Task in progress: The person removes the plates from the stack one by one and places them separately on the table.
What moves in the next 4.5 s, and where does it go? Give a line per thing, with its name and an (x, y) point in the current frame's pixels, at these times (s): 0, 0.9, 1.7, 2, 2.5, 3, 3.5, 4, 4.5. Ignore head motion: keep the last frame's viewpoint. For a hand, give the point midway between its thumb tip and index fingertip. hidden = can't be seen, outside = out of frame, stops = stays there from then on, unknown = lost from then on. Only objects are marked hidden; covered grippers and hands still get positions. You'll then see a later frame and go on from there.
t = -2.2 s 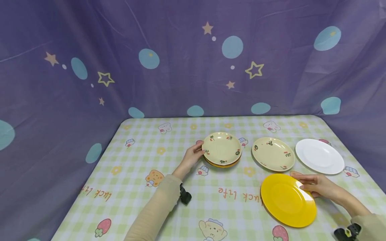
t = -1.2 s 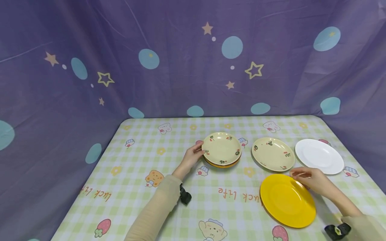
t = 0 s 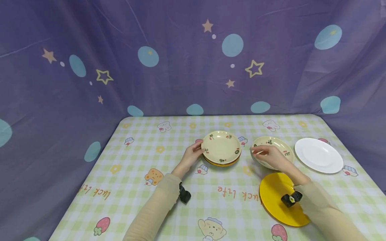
cream floral plate: (221, 147) (221, 147) (221, 147) (221, 147) (222, 147) (222, 147) (226, 146) (235, 148) (246, 151)
right hand: (248, 152) (237, 141) (234, 143) (232, 143) (235, 143) (236, 143) (239, 141) (248, 140) (258, 141)

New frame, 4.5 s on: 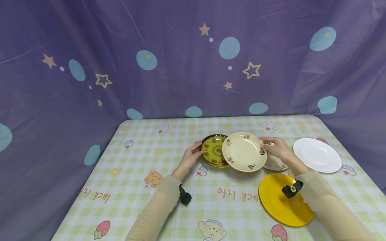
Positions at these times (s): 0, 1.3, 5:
cream floral plate: (244, 152) (285, 167) (338, 197)
right hand: (257, 142) (292, 153) (336, 167)

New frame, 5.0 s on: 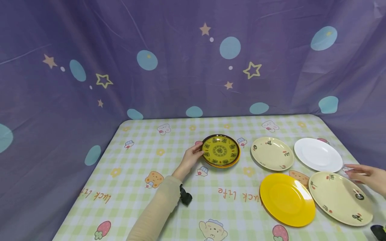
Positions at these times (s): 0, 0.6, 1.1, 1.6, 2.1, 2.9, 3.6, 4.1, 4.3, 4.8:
olive patterned plate with brown rim: (220, 150) (220, 150) (220, 150) (220, 150) (220, 150) (220, 150) (218, 150) (217, 150) (216, 150) (211, 148)
right hand: (337, 167) (303, 157) (272, 150) (248, 150) (238, 148) (232, 148) stops

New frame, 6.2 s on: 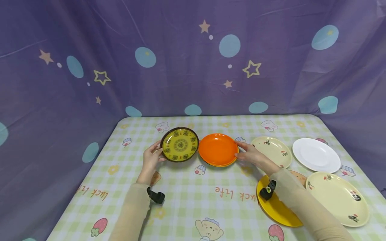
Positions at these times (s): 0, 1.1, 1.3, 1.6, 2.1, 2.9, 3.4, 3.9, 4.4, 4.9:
olive patterned plate with brown rim: (180, 145) (175, 151) stops
left hand: (157, 144) (152, 150) (153, 150) (154, 150) (155, 151) (152, 149) (161, 145) (172, 145) (182, 146) (190, 148)

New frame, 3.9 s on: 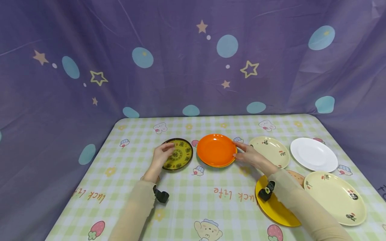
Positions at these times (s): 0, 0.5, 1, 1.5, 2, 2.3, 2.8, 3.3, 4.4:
left hand: (170, 146) (180, 147) (188, 148) (191, 149) (194, 149) (195, 150) (196, 150) (195, 149) (191, 148)

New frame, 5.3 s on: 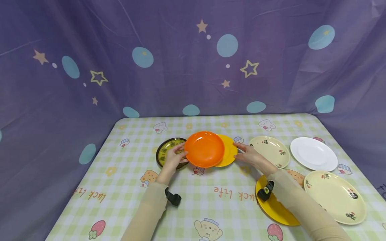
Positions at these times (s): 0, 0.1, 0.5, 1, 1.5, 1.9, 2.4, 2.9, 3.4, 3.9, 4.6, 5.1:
orange plate: (204, 149) (203, 149) (197, 148) (189, 149) (179, 149) (170, 149) (159, 149) (149, 151) (140, 152) (135, 154) (134, 156) (134, 157)
left hand: (182, 147) (181, 147) (175, 148) (167, 149) (156, 149) (147, 151) (136, 153) (127, 156) (117, 158) (113, 160) (112, 162) (112, 163)

